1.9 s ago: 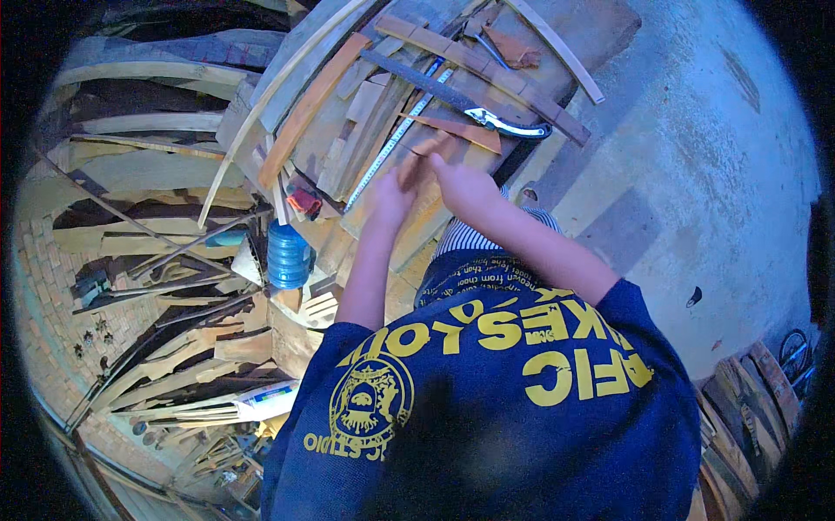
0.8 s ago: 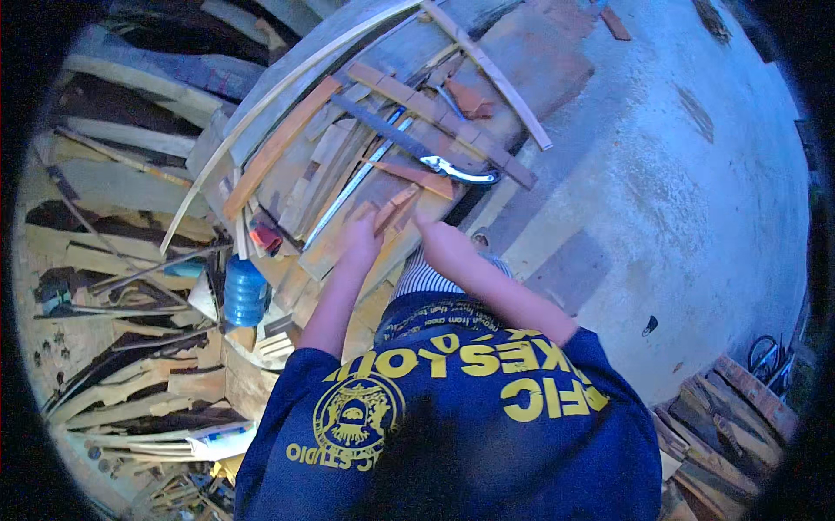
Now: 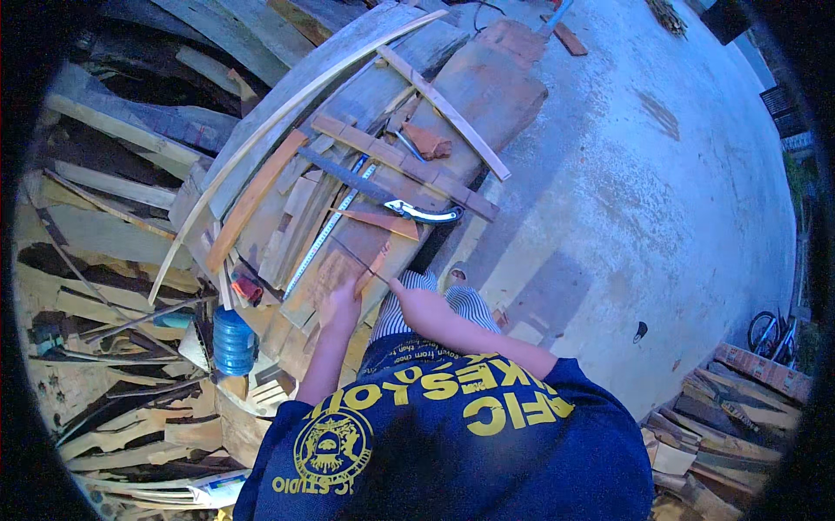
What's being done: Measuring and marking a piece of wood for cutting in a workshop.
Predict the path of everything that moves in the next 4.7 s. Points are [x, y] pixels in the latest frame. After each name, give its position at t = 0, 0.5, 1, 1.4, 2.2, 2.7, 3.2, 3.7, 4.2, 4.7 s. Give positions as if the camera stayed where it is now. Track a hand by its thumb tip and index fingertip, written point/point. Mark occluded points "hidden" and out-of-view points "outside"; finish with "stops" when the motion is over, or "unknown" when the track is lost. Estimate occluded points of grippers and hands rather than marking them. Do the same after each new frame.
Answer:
wide reddish-brown wooden board: [359, 264] [349, 261] [359, 260] [350, 259] [354, 259] [354, 259] [353, 257] [343, 265] [345, 281] [352, 280]
small straight-bladed hand saw: [363, 263] [366, 265] [374, 267] [379, 269] [369, 263] [378, 265] [380, 266] [366, 257] [367, 257] [385, 263]
left hand: [361, 294]/[351, 273] [348, 282]/[330, 261] [351, 285]/[338, 268] [347, 278]/[328, 258] [350, 279]/[335, 259] [350, 280]/[338, 264] [348, 276]/[330, 259] [345, 275]/[318, 255] [342, 262]/[328, 255] [343, 251]/[325, 250]
right hand: [407, 304]/[393, 284] [412, 295]/[400, 280] [413, 292]/[400, 278] [422, 294]/[406, 278] [413, 288]/[398, 276] [421, 293]/[409, 279] [427, 297]/[416, 284] [414, 284]/[402, 269] [410, 285]/[401, 273] [422, 300]/[419, 287]

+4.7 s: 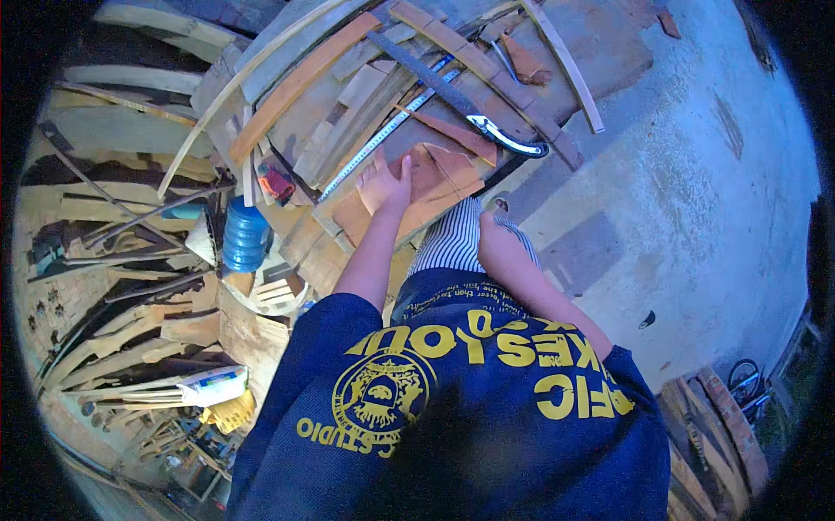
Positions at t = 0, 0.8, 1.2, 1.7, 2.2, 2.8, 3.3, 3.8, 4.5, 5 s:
small straight-bladed hand saw: [455, 184] [440, 159] [446, 170] [446, 173] [441, 157] [439, 162] [443, 169] [445, 175] [436, 167] [441, 148]
left hand: [405, 158]/[382, 152] [406, 161]/[395, 162] [407, 165]/[394, 164] [412, 169]/[396, 161] [416, 166]/[400, 157] [416, 168]/[399, 159] [415, 169]/[398, 162] [412, 169]/[397, 163] [415, 175]/[399, 167] [423, 171]/[406, 165]
right hand: [488, 236]/[487, 220] [466, 204]/[465, 194] [470, 209]/[470, 201] [474, 214]/[472, 204] [464, 190]/[461, 181] [465, 195]/[461, 184] [468, 204]/[470, 196] [466, 213]/[466, 200] [467, 218]/[457, 170] [466, 204]/[458, 164]

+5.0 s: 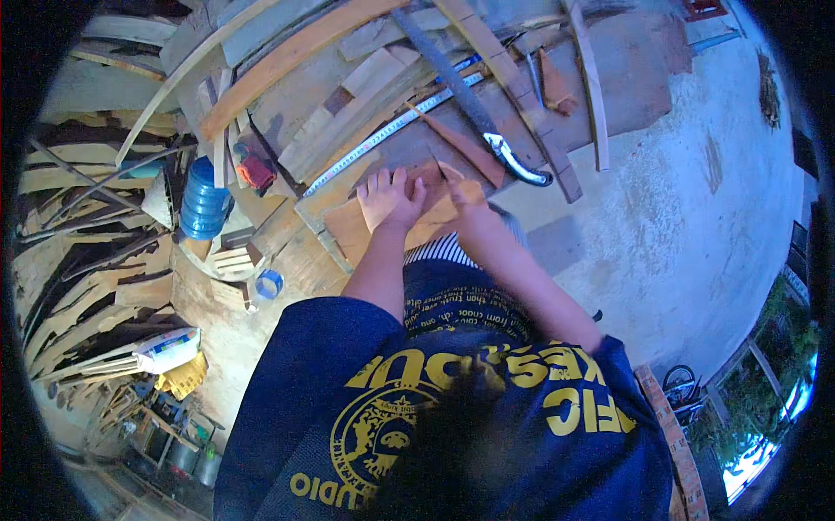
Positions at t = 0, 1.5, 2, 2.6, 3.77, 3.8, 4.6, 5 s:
small straight-bladed hand saw: [441, 172] [440, 195] [433, 167] [443, 198] [442, 201] [444, 201] [435, 191] [430, 176]
right hand: [460, 235]/[456, 191] [467, 256]/[455, 208] [463, 237]/[455, 190] [474, 254]/[458, 208] [473, 270]/[462, 218] [473, 269]/[462, 217] [463, 255]/[453, 208] [452, 237]/[443, 189]

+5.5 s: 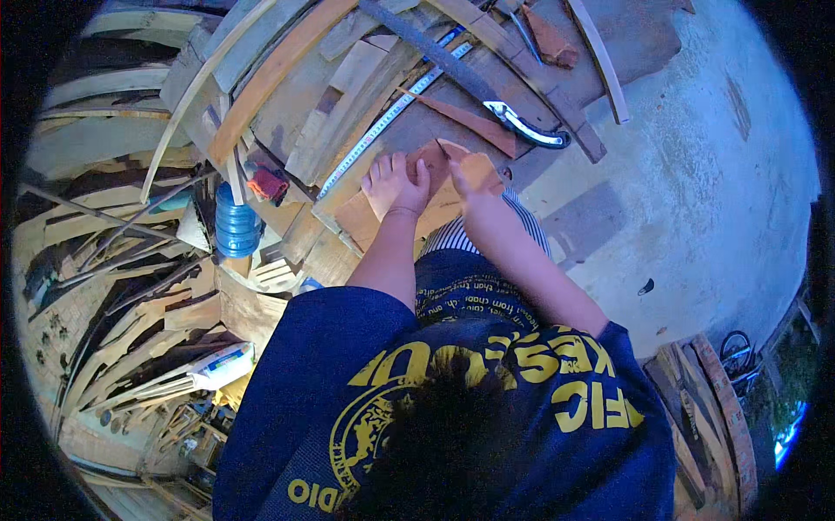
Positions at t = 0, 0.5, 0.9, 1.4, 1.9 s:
small straight-bladed hand saw: [445, 152] [441, 153] [473, 181] [442, 93] [478, 113]
right hand: [477, 214]/[457, 165] [476, 214]/[461, 167] [530, 274]/[511, 217] [474, 122]/[474, 100] [520, 138]/[528, 114]

